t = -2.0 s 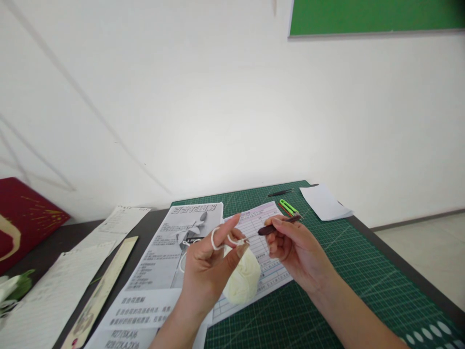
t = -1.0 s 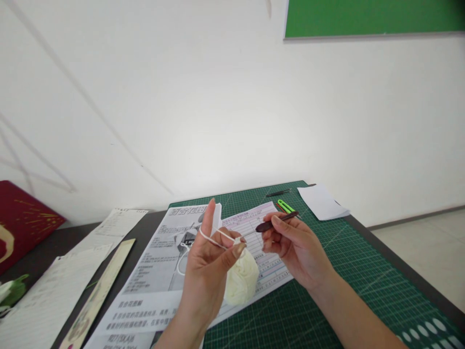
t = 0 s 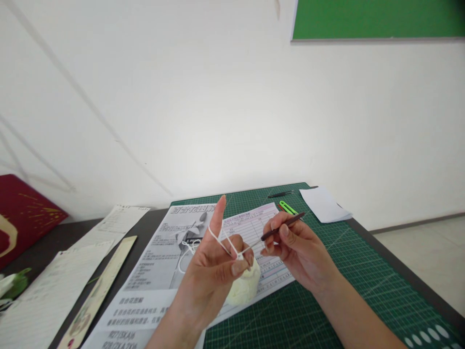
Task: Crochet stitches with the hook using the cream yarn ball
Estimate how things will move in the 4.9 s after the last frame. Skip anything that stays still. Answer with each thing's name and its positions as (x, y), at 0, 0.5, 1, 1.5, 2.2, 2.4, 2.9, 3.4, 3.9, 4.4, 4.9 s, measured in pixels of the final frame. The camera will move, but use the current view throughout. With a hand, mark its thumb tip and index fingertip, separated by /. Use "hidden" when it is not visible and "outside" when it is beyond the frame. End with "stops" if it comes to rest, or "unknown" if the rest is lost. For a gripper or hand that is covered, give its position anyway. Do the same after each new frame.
dark-handled crochet hook: (276, 230) (282, 235) (281, 230) (275, 231) (265, 236) (266, 235) (267, 236) (270, 233) (286, 230) (273, 234) (270, 230)
cream yarn strand with crochet stitches: (240, 256) (240, 263) (242, 259) (244, 255) (240, 257) (241, 257) (240, 257) (236, 252) (239, 245) (239, 240) (240, 240)
left hand: (244, 261)/(224, 200) (241, 270)/(231, 203) (242, 265)/(220, 216) (235, 264)/(229, 240) (228, 265)/(228, 274) (227, 261)/(228, 274) (228, 260)/(227, 269) (224, 257)/(218, 257) (240, 248)/(216, 204) (242, 243)/(220, 207) (241, 243)/(223, 211)
right hand: (280, 227)/(277, 228) (288, 233)/(284, 236) (282, 225)/(278, 229) (277, 224)/(271, 229) (265, 225)/(259, 234) (265, 226)/(261, 235) (266, 226)/(262, 239) (271, 223)/(266, 234) (290, 225)/(285, 229) (272, 232)/(268, 230) (273, 226)/(266, 225)

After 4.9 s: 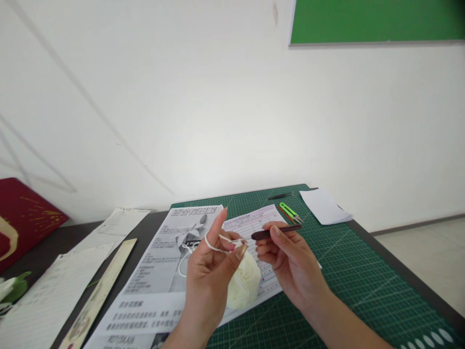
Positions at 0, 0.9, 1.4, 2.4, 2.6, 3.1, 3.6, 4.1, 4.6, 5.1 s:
dark-handled crochet hook: (270, 233) (272, 230) (277, 230) (292, 237) (266, 230) (271, 237) (277, 235) (312, 237) (311, 257) (314, 265)
cream yarn strand with crochet stitches: (240, 242) (236, 242) (239, 245) (250, 259) (252, 263) (265, 274) (267, 277) (242, 246) stops
left hand: (241, 246)/(222, 214) (238, 245)/(196, 204) (238, 249)/(201, 212) (254, 258)/(239, 209) (260, 264)/(242, 212) (274, 277)/(256, 219) (277, 282)/(262, 223) (243, 248)/(238, 244) (245, 248)/(241, 246) (247, 249)/(243, 246)
right hand: (272, 228)/(266, 228) (274, 224)/(268, 225) (279, 222)/(274, 226) (279, 214)/(285, 240) (257, 231)/(249, 240) (250, 246)/(259, 257) (252, 236)/(255, 244) (329, 212)/(296, 235) (287, 254)/(286, 250) (285, 265)/(283, 258)

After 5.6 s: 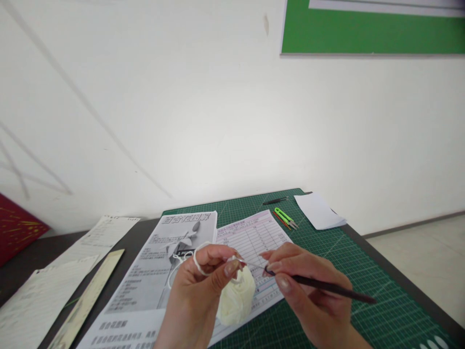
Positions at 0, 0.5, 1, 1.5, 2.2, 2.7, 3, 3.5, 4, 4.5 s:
dark-handled crochet hook: (308, 281) (307, 274) (284, 253) (279, 250) (283, 251) (310, 275) (304, 277) (304, 277) (295, 268) (276, 252)
cream yarn strand with crochet stitches: (235, 259) (235, 259) (247, 270) (257, 284) (263, 285) (235, 257) (235, 259) (236, 260) (237, 262) (246, 251)
left hand: (237, 261)/(233, 255) (240, 261)/(235, 256) (249, 267)/(238, 233) (269, 282)/(256, 239) (270, 286)/(260, 250) (236, 264)/(230, 256) (234, 266)/(229, 256) (234, 267)/(233, 260) (239, 270)/(234, 261) (239, 256)/(245, 248)
right hand: (278, 282)/(274, 278) (280, 272)/(276, 270) (259, 254)/(253, 241) (249, 276)/(255, 253) (250, 259)/(259, 246) (288, 264)/(293, 265) (283, 268)/(292, 274) (280, 269)/(290, 274) (277, 264)/(284, 268) (260, 255)/(260, 247)

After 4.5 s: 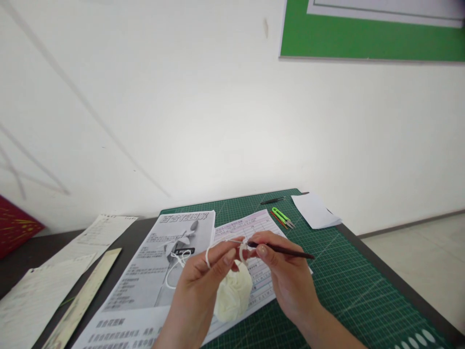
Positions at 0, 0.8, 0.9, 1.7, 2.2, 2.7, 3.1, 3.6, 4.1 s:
dark-handled crochet hook: (273, 248) (269, 252) (267, 251) (297, 233) (270, 241) (258, 249) (262, 246) (288, 227) (281, 238)
cream yarn strand with crochet stitches: (243, 247) (241, 254) (242, 254) (269, 234) (242, 243) (230, 247) (232, 244) (260, 218) (252, 239)
left hand: (237, 252)/(242, 244) (245, 258)/(245, 246) (250, 262)/(250, 248) (169, 232)/(166, 243) (193, 236)/(187, 232) (240, 253)/(231, 264) (233, 249)/(233, 258) (200, 248)/(200, 258) (166, 236)/(167, 231)
right hand: (258, 251)/(257, 243) (248, 260)/(253, 247) (247, 261)/(253, 248) (274, 232)/(282, 225) (242, 245)/(246, 239) (230, 251)/(237, 244) (236, 244)/(243, 241) (263, 221)/(270, 220) (254, 241)/(263, 237)

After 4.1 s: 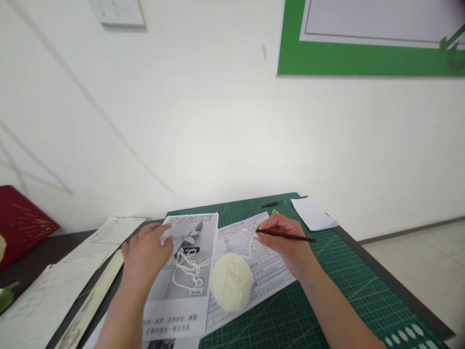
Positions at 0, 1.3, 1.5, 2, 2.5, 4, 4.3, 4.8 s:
dark-handled crochet hook: (279, 235) (268, 248) (268, 249) (266, 249) (264, 251) (268, 243) (258, 252) (259, 251)
cream yarn strand with crochet stitches: (254, 236) (244, 255) (243, 255) (240, 255) (239, 260) (251, 252) (241, 264) (237, 258)
left hand: (175, 235)/(176, 230) (201, 228)/(206, 232) (215, 232)/(219, 240) (231, 246)/(234, 239) (218, 239)/(224, 233) (201, 226)/(200, 225) (214, 224)/(235, 226) (193, 233)/(204, 227)
right hand: (255, 238)/(263, 234) (245, 260)/(253, 252) (246, 260)/(254, 251) (243, 259)/(252, 251) (241, 265)/(250, 255) (254, 253)/(261, 245) (245, 264)/(249, 255) (239, 260)/(248, 253)

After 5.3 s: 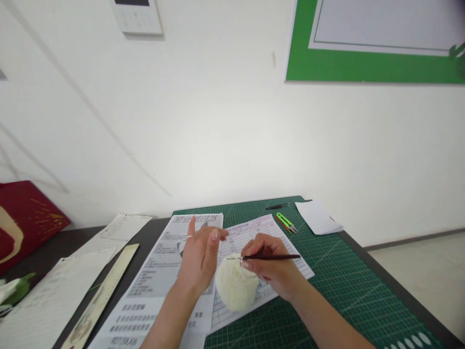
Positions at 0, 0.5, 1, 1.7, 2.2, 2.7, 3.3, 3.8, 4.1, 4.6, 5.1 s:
dark-handled crochet hook: (266, 257) (270, 251) (274, 265) (273, 266) (274, 268) (275, 284) (268, 248) (264, 237) stops
cream yarn strand with crochet stitches: (241, 262) (247, 253) (246, 243) (245, 244) (244, 247) (244, 247) (244, 246) (246, 248) (245, 248) (247, 248) (247, 251)
left hand: (217, 231)/(222, 237) (226, 238)/(235, 240) (246, 244)/(238, 218) (243, 243)/(240, 225) (244, 244)/(242, 222) (242, 243)/(230, 216) (241, 242)/(229, 216) (247, 247)/(228, 213) (245, 245)/(220, 213) (249, 247)/(226, 214) (245, 245)/(231, 218)
right hand: (242, 268)/(249, 259) (248, 260)/(257, 254) (249, 251)/(252, 253) (254, 255)/(249, 249) (255, 257)/(248, 252) (256, 263)/(247, 256) (252, 251)/(253, 247) (262, 235)/(256, 234) stops

